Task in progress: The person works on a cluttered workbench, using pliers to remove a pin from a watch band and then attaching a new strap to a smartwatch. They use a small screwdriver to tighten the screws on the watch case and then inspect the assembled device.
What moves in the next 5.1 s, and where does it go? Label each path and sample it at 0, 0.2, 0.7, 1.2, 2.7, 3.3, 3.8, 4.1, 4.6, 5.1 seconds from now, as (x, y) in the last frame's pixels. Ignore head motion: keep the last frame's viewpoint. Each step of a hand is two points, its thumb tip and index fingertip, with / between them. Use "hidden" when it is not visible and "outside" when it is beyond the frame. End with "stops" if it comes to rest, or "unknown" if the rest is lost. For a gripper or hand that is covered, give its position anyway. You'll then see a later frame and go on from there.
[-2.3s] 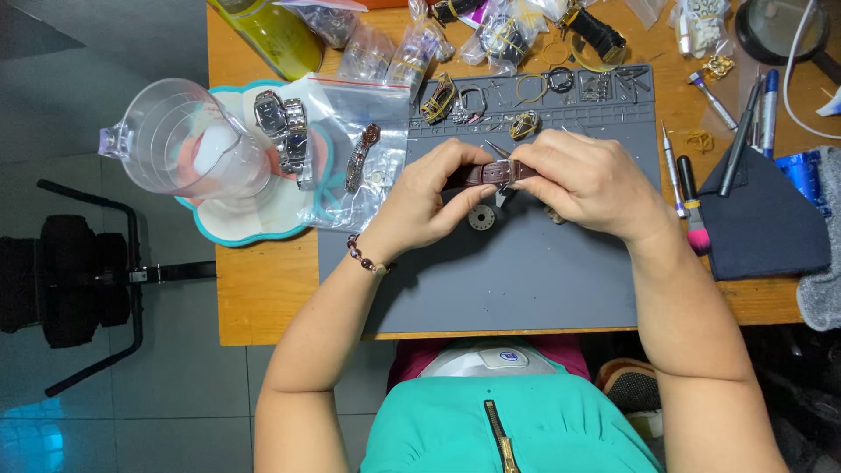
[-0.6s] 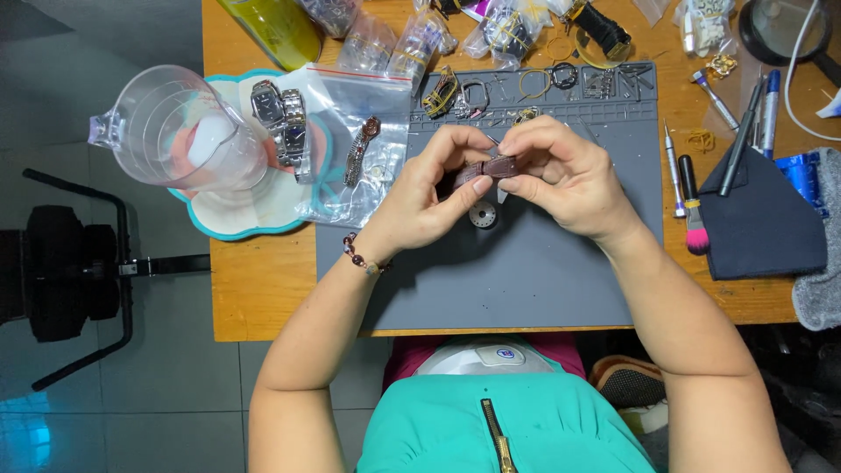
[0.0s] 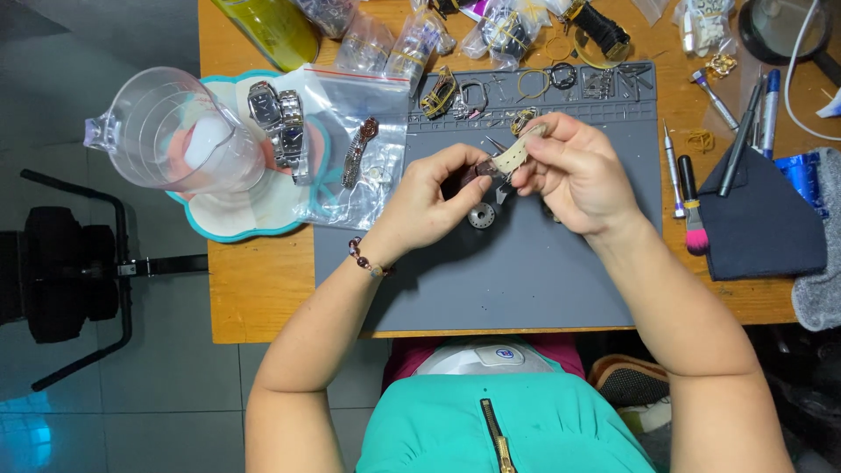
brown leather watch strap: (499, 163) (500, 163) (485, 159) (477, 156) (469, 154) (498, 159) (500, 184) (481, 157) (456, 136) (477, 154)
yellow-handled pliers: hidden hidden hidden (600, 175) (600, 175) (600, 175) (600, 175) (600, 175) (600, 175) (566, 173)
left hand: (486, 178)/(490, 173) (486, 175)/(495, 169) (479, 177)/(489, 166) (479, 168)/(483, 144) (442, 138)/(433, 137) (483, 159)/(487, 158) (490, 168)/(478, 190) (459, 129)/(478, 148) (452, 137)/(453, 136) (467, 154)/(463, 149)
right hand: (531, 141)/(523, 134) (530, 139)/(521, 137) (500, 176)/(499, 147) (487, 197)/(485, 176) (502, 181)/(491, 155) (499, 157)/(489, 184) (500, 171)/(502, 183) (501, 172)/(504, 195) (555, 196)/(583, 190) (570, 203)/(584, 197)

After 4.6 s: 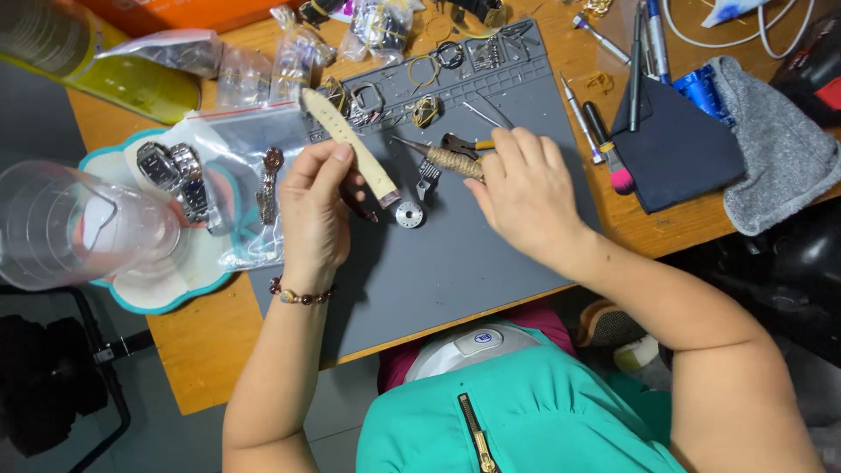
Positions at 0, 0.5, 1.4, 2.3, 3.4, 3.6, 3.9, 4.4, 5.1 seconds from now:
brown leather watch strap: (351, 147) (375, 161) (365, 192) (375, 193) (374, 192) (366, 191) (377, 188) (360, 203) (338, 170)
yellow-handled pliers: (478, 147) (469, 155) (429, 206) (409, 191) (401, 184) (399, 183) (401, 185) (392, 195) (618, 351)
left hand: (346, 150)/(350, 148) (365, 163)/(361, 159) (376, 189)/(370, 196) (377, 196)/(374, 203) (374, 191)/(374, 197) (374, 191)/(375, 198) (378, 191)/(377, 194) (358, 192)/(356, 185) (305, 152)/(321, 179)
right hand: (469, 179)/(493, 165) (490, 180)/(502, 170) (435, 181)/(481, 226) (422, 173)/(443, 213) (416, 179)/(464, 194) (415, 175)/(456, 204) (416, 176)/(462, 205) (403, 199)/(453, 212) (613, 363)/(660, 373)

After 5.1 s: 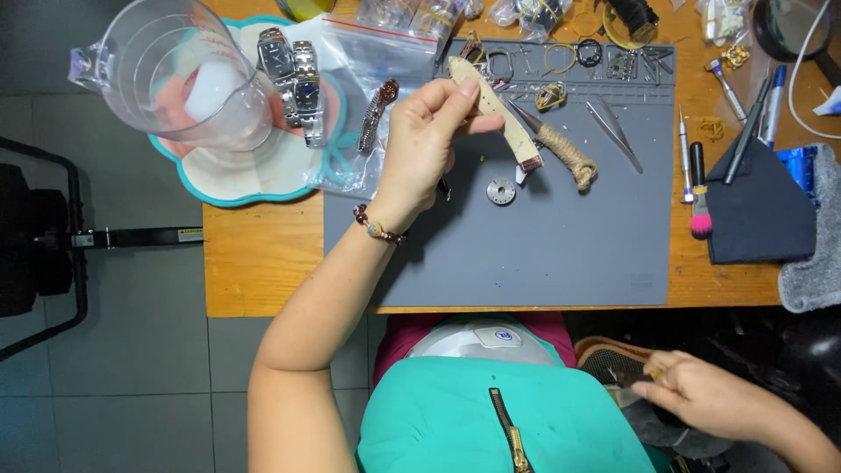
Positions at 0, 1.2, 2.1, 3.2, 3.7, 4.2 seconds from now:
brown leather watch strap: (497, 113) (529, 157) (525, 134) (521, 98) (528, 121) (513, 131)
yellow-handled pliers: (644, 378) (664, 160) stops
left hand: (475, 84)/(473, 118) (515, 119)/(533, 111) (505, 132)/(524, 156) (502, 103)/(504, 93) (526, 136)/(522, 85) (519, 145)/(519, 78)
right hand: (633, 389)/(677, 409) (513, 171)/(507, 155) (527, 132)/(543, 108) (550, 112)/(542, 91) (547, 136)/(542, 104) (528, 137)/(526, 109)

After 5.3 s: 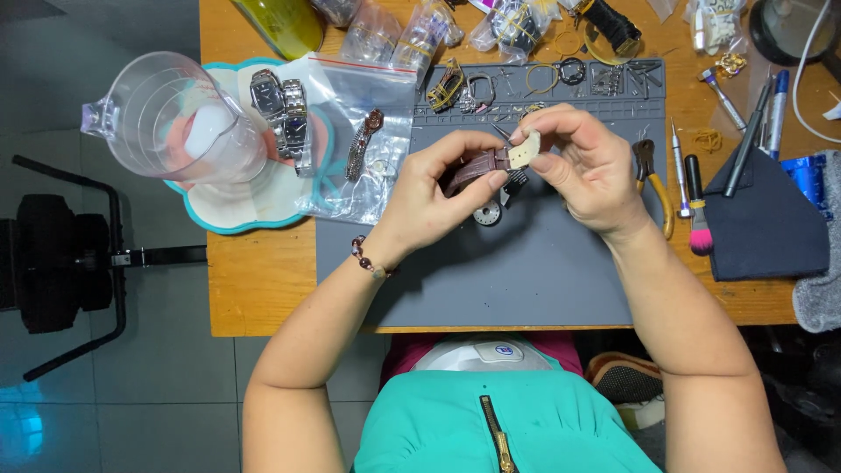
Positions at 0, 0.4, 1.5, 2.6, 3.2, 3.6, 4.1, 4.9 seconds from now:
brown leather watch strap: (497, 159) (493, 159) (477, 170) (488, 162) (481, 184) (477, 195) (487, 194) (489, 185)
left hand: (501, 174)/(504, 146) (480, 165)/(491, 147) (490, 165)/(485, 149) (471, 163)/(488, 143) (496, 203)/(493, 176) (498, 208)/(500, 158) (507, 210)/(501, 159) (498, 201)/(499, 135)
right hand: (532, 156)/(530, 128) (524, 158)/(523, 132) (494, 177)/(486, 154) (503, 171)/(498, 159) (496, 188)/(489, 175) (497, 200)/(475, 194) (515, 186)/(506, 181) (516, 165)/(508, 162)

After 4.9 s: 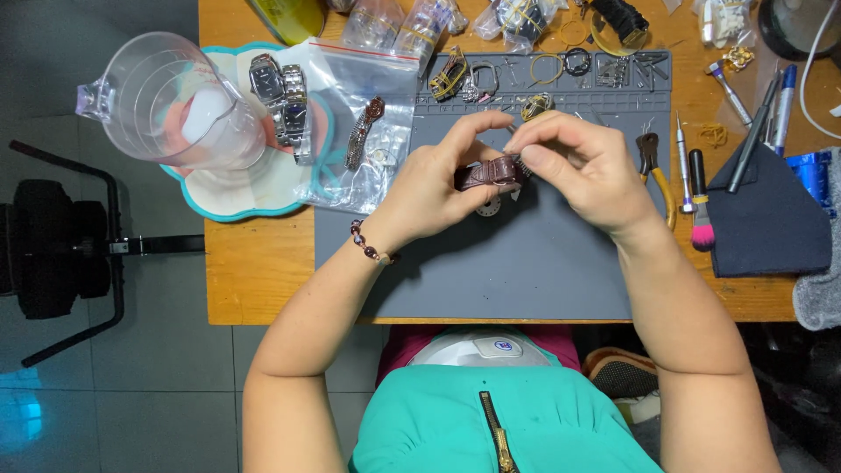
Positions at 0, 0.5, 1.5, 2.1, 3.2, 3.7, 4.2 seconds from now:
brown leather watch strap: (494, 171) (488, 186) (518, 150) (507, 170) (517, 141) (527, 139) (537, 137)
left hand: (504, 188)/(506, 119) (507, 204)/(518, 146) (483, 166)/(490, 130) (511, 187)/(521, 157) (498, 162)/(508, 125) (489, 133)/(509, 188) (503, 153)/(508, 185)
right hand: (523, 151)/(514, 148) (505, 179)/(504, 182) (563, 148)/(550, 153) (513, 182)/(517, 189) (538, 152)/(532, 126) (527, 161)/(522, 130) (547, 121)/(541, 116)

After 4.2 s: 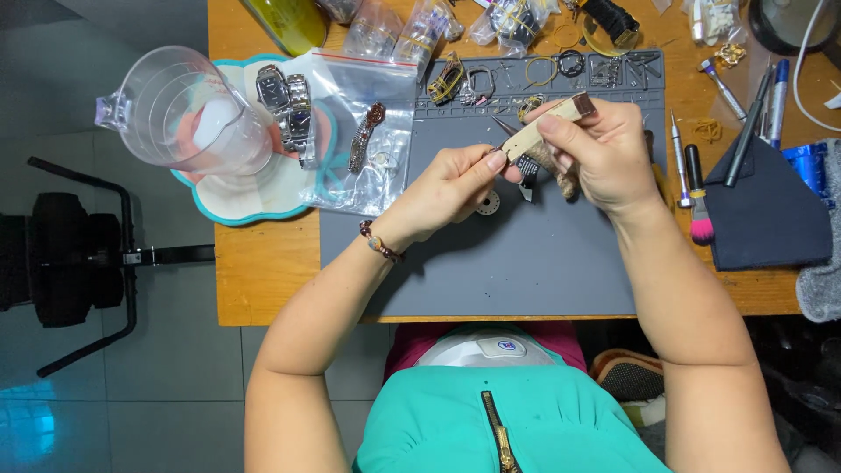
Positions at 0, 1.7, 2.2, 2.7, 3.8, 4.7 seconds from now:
black and gold rectangular watch: hidden outside outside outside (483, 135) (509, 149)
left hand: (499, 151)/(505, 182) (510, 261)/(522, 253) (510, 254)/(520, 243) (495, 147)/(525, 186) (462, 131)/(493, 107) (508, 166)/(510, 128)

